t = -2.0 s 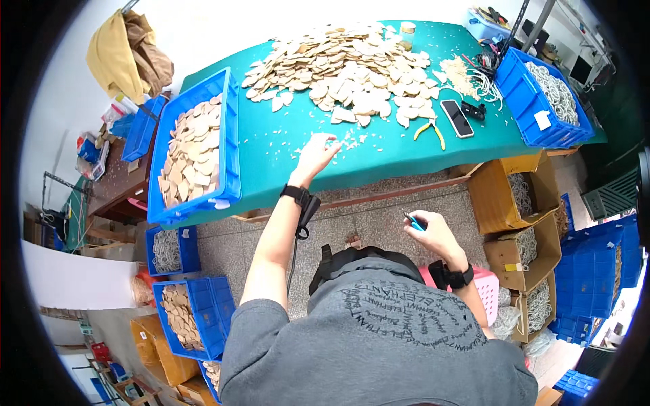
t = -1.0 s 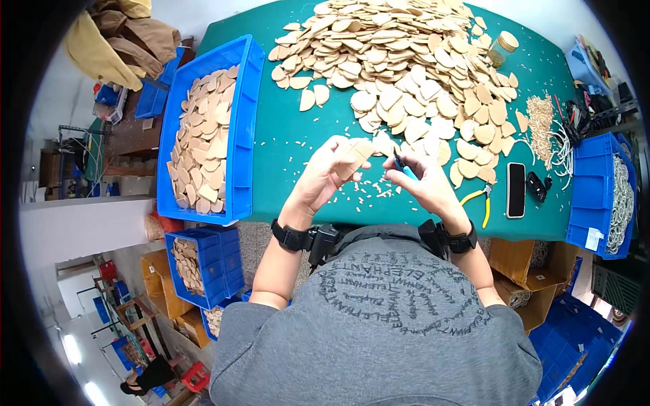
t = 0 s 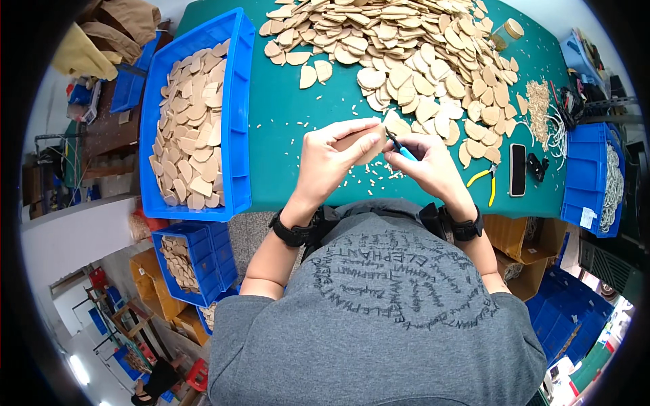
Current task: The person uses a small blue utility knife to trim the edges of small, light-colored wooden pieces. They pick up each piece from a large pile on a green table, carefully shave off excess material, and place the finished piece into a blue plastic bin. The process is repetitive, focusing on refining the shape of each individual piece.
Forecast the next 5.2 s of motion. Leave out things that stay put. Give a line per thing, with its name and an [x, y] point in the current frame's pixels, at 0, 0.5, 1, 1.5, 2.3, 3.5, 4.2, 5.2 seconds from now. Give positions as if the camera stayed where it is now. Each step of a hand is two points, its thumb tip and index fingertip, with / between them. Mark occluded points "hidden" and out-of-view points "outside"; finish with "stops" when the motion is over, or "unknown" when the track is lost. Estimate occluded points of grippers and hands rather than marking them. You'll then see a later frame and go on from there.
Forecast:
small blue utility knife: [402, 148] [401, 146] [415, 145] [406, 137] [396, 129] [397, 148] [392, 160] [403, 148]
handful of wooden pieces: hidden hidden hidden [396, 86] [362, 130] hidden hidden hidden
half-round wooden piece: hidden hidden hidden hidden [331, 115] [350, 154] [356, 163] [304, 163]
left hand: [374, 139]/[373, 123] [373, 138]/[373, 122] [206, 128]/[187, 121] [408, 108]/[408, 67] [333, 125]/[327, 116] [342, 131]/[366, 133] [367, 153]/[365, 144] [309, 138]/[308, 151]
right hand: [388, 155]/[385, 153] [390, 154]/[388, 155] [401, 150]/[397, 149] [437, 151]/[451, 134] [384, 133]/[385, 128] [379, 156]/[375, 148] [381, 168]/[377, 157] [389, 151]/[387, 152]

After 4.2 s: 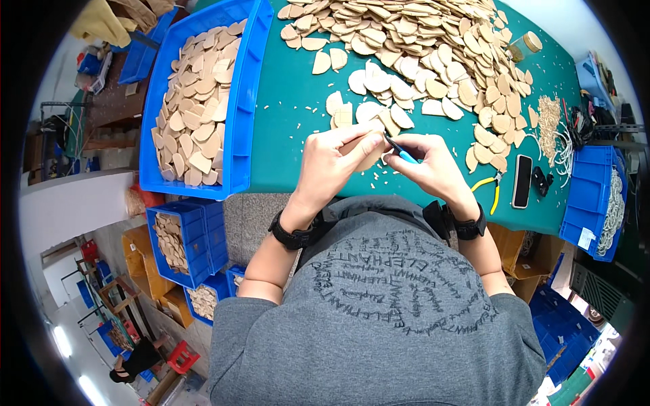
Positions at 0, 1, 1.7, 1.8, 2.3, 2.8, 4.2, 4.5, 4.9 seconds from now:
small blue utility knife: [401, 152] [412, 142] [411, 141] [405, 139] [401, 136] [400, 138] [399, 138] [386, 139] [391, 143]
half-round wooden piece: [364, 150] [310, 145] hidden hidden hidden hidden hidden hidden hidden
half-round wooden piece: [343, 116] [343, 116] [345, 112] [355, 119] [364, 130] [365, 131] hidden hidden hidden
left hand: [377, 140]/[376, 132] [318, 120]/[316, 133] [357, 110]/[347, 111] [362, 109]/[361, 112] [371, 125]/[372, 110] [371, 126]/[373, 112] [347, 124]/[338, 117] [347, 124]/[345, 110] [360, 123]/[351, 114]
right hand: [389, 159]/[385, 148] [398, 143]/[396, 144] [401, 144]/[399, 144] [395, 143]/[394, 143] [387, 141]/[387, 136] [387, 142]/[387, 140] [387, 141]/[387, 141] [374, 143]/[373, 139] [376, 146]/[374, 137]

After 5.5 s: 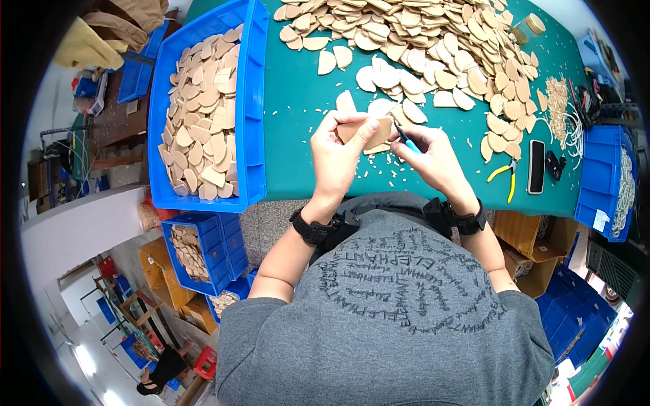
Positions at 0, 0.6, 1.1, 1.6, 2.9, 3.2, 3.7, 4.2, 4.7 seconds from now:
small blue utility knife: [406, 140] [403, 137] [407, 129] [413, 128] [406, 131] [406, 132] [421, 124] [431, 123] [417, 117]
half-round wooden piece: [345, 101] [345, 101] [345, 101] [345, 101] [368, 126] [368, 126] [232, 106] hidden hidden
half-round wooden piece: hidden hidden hidden hidden hidden hidden hidden [365, 76] [379, 107]
left hand: [377, 124]/[365, 118] [374, 120]/[362, 114] [368, 117]/[357, 112] [307, 92]/[286, 83] [376, 125]/[374, 109] [378, 126]/[374, 109] [238, 99]/[218, 96] [396, 87]/[388, 71] [388, 107]/[387, 92]
right hand: [393, 146]/[391, 140] [387, 142]/[386, 137] [391, 132]/[388, 131] [400, 132]/[396, 130] [391, 139]/[389, 134] [392, 138]/[392, 131] [407, 127]/[402, 127] [418, 124]/[414, 121] [404, 117]/[400, 108]

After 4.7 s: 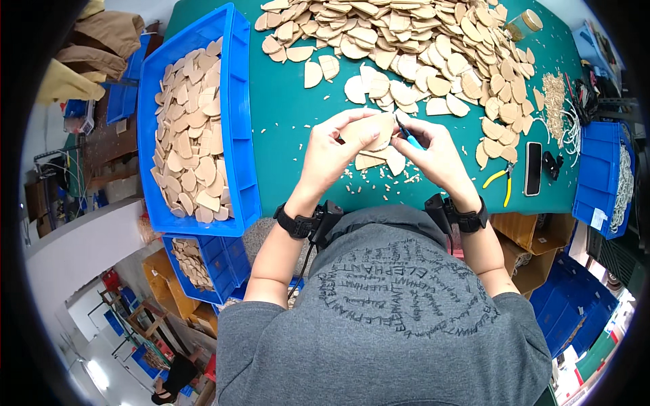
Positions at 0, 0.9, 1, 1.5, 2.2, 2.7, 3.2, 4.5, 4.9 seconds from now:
small blue utility knife: [409, 137] [402, 147] [402, 143] [428, 134] [408, 153] [398, 160] [397, 156] [427, 150] [407, 156]
half-round wooden piece: [369, 131] [361, 144] [353, 145] hidden hidden hidden hidden hidden hidden
half-round wooden piece: hidden hidden hidden [377, 140] [362, 154] [353, 150] [353, 149] hidden hidden
half-round wooden piece: hidden hidden hidden hidden hidden hidden hidden [380, 134] [367, 142]
left hand: [377, 132]/[376, 113] [373, 147]/[369, 126] [360, 146]/[357, 127] [375, 137]/[363, 118] [368, 144]/[370, 134] [366, 141]/[367, 127] [373, 143]/[368, 128] [386, 136]/[380, 124] [372, 141]/[362, 127]
right hand: [395, 139]/[391, 127] [391, 153]/[388, 146] [389, 149]/[386, 145] [414, 138]/[410, 136] [395, 156]/[393, 151] [383, 163]/[381, 149] [380, 160]/[378, 153] [414, 153]/[412, 150] [392, 158]/[388, 151]

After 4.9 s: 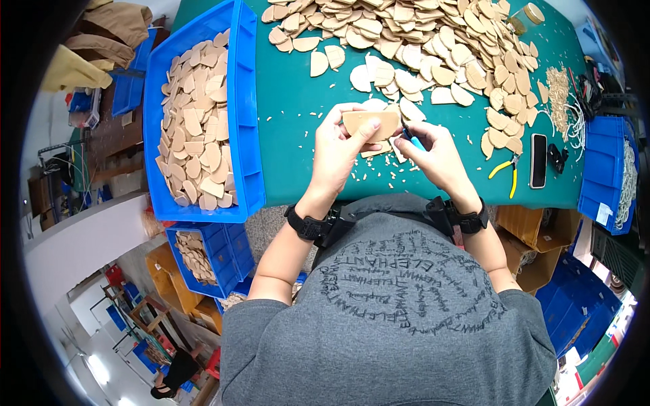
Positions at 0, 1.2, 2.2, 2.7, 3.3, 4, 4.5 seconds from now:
small blue utility knife: [412, 139] [411, 128] [405, 145] [400, 150] [403, 145] stops
half-round wooden piece: [372, 124] [291, 119] hidden hidden hidden hidden hidden
half-round wooden piece: [376, 149] [376, 149] [351, 138] [357, 145] [370, 140] stops
left hand: [377, 121]/[368, 109] [285, 113]/[280, 109] [352, 119]/[368, 122] [379, 146]/[370, 118] [382, 146]/[375, 118] stops
right hand: [397, 141]/[393, 135] [396, 134]/[392, 131] [394, 152]/[392, 147] [387, 157]/[384, 145] stops

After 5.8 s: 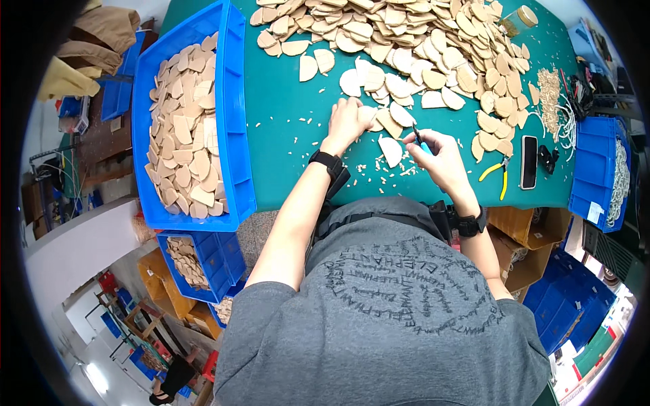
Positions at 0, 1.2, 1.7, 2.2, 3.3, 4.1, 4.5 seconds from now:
small blue utility knife: [420, 141] [397, 155] [393, 154] [427, 140] [409, 145] [404, 152] [403, 151]
half-round wooden piece: [366, 116] [364, 146] [360, 146] hidden hidden hidden hidden
half-round wooden piece: [401, 115] [401, 115] [401, 115] [401, 115] [360, 126] [365, 151] [364, 151]
left hand: [368, 119]/[359, 106] [370, 145]/[367, 135] [366, 144]/[362, 133] [193, 123]/[194, 126] [354, 125]/[369, 112] [377, 155]/[377, 135] [377, 156]/[376, 136]
right hand: [408, 148]/[407, 145] [384, 161]/[380, 152] [383, 160]/[380, 154] [414, 145]/[411, 143] [394, 150]/[390, 143] [391, 158]/[387, 145] [392, 159]/[388, 151]

